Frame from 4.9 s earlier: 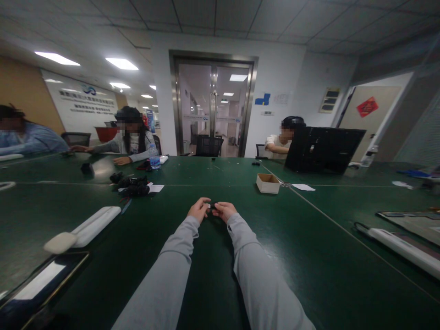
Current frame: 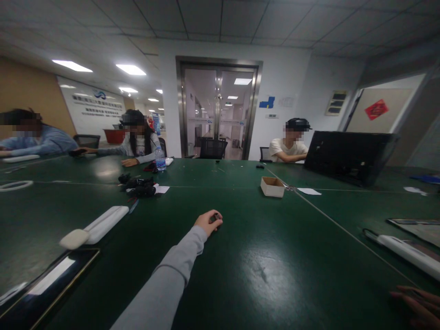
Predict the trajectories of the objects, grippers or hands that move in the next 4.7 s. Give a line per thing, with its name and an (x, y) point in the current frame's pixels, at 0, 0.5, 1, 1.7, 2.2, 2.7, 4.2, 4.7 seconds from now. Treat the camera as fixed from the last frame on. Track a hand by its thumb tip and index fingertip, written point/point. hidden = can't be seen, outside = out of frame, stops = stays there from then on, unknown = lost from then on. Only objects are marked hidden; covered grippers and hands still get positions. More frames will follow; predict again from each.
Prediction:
silver metal ring: (214, 218) (214, 219) (213, 217) (207, 202) (213, 207) (213, 207) (211, 212) (210, 211)
small black cylindrical connector: (217, 217) (217, 218) (217, 216) (213, 205) (218, 209) (217, 209) (216, 213) (215, 212)
left hand: (222, 221)/(221, 219) (222, 221)/(222, 218) (222, 221)/(221, 216) (214, 202)/(211, 199) (218, 209)/(216, 204) (216, 211)/(214, 205) (209, 203)/(207, 218) (208, 204)/(208, 218)

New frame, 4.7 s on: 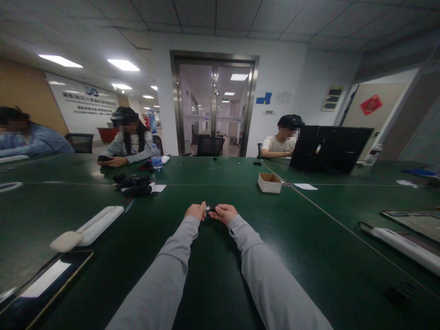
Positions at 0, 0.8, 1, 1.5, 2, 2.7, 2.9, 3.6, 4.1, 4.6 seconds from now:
left hand: (205, 202)/(205, 216) (208, 202)/(207, 209) (209, 203)/(207, 206) (208, 202)/(205, 209) (208, 201)/(204, 209) (209, 203)/(208, 204) stops

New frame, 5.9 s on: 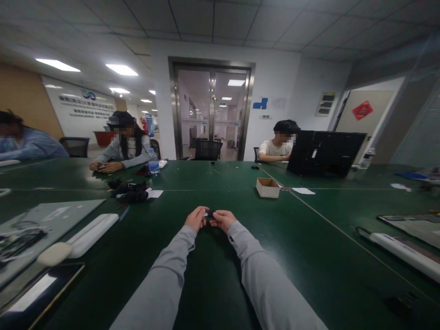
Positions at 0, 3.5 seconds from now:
small black cylindrical connector: (210, 216) (224, 210)
right hand: (211, 213)/(213, 214) (218, 213)/(222, 208)

